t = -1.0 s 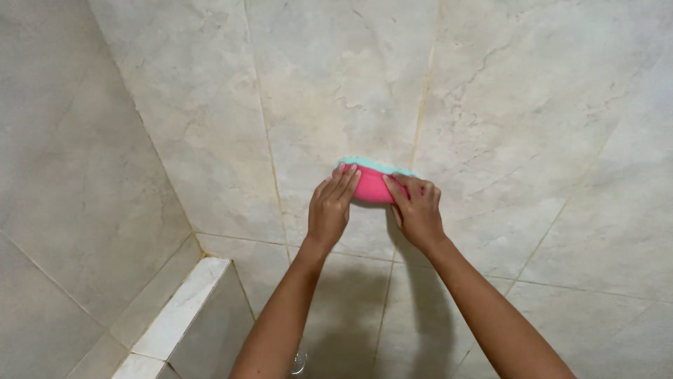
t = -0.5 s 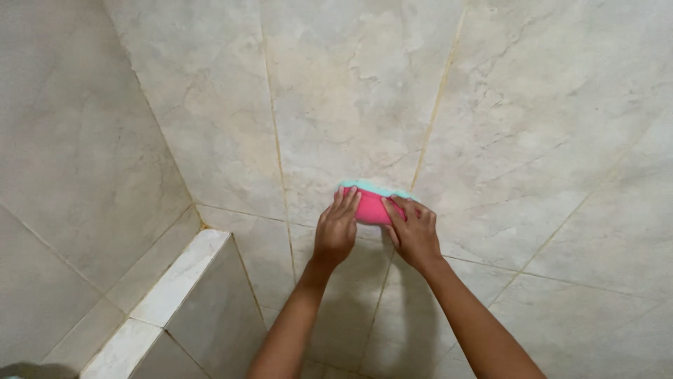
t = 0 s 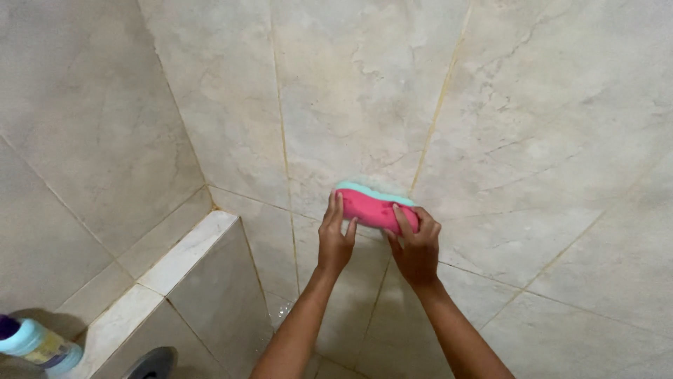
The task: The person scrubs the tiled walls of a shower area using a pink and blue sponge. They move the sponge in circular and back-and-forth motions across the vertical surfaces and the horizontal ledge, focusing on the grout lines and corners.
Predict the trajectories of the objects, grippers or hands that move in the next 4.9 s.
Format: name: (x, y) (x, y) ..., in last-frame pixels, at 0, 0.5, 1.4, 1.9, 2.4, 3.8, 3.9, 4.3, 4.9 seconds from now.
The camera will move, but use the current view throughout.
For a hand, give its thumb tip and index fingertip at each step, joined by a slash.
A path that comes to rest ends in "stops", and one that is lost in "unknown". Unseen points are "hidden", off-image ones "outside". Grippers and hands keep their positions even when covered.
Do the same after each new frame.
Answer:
pink and blue sponge: (376, 208) (371, 214) (325, 190) (289, 100) (244, 84) (313, 177) (315, 202) (320, 248) (438, 161)
left hand: (356, 218)/(339, 191) (357, 236)/(352, 207) (302, 200)/(308, 178) (265, 114)/(273, 83) (223, 97)/(225, 73) (295, 184)/(303, 165) (298, 207)/(307, 190) (305, 257)/(313, 240) (407, 169)/(425, 145)
right hand: (386, 231)/(396, 205) (385, 231)/(389, 210) (335, 212)/(324, 190) (311, 123)/(292, 97) (256, 103)/(238, 80) (334, 198)/(329, 174) (333, 223)/(329, 200) (337, 264)/(331, 244) (465, 182)/(468, 155)

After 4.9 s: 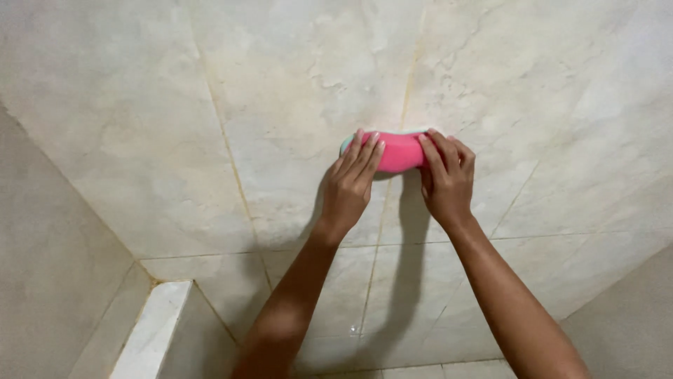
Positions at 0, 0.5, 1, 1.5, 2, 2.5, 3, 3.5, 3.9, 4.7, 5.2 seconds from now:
pink and blue sponge: (393, 151) (399, 231) (438, 221) (457, 169) (450, 206) (444, 212) (450, 217) (491, 105) (491, 97) (519, 195) (437, 45)
left hand: (367, 167)/(380, 139) (378, 242)/(390, 227) (421, 233)/(428, 217) (434, 180)/(447, 164) (430, 216)/(441, 202) (435, 230)/(437, 209) (435, 229)/(442, 212) (468, 124)/(487, 93) (471, 120)/(491, 86) (489, 210)/(517, 186) (402, 78)/(434, 27)
right hand: (419, 161)/(419, 137) (419, 242)/(412, 224) (461, 230)/(454, 213) (475, 179)/(473, 158) (460, 221)/(462, 197) (451, 229)/(456, 205) (464, 229)/(464, 208) (511, 121)/(519, 87) (510, 118)/(517, 82) (536, 205)/(537, 188) (462, 69)/(460, 26)

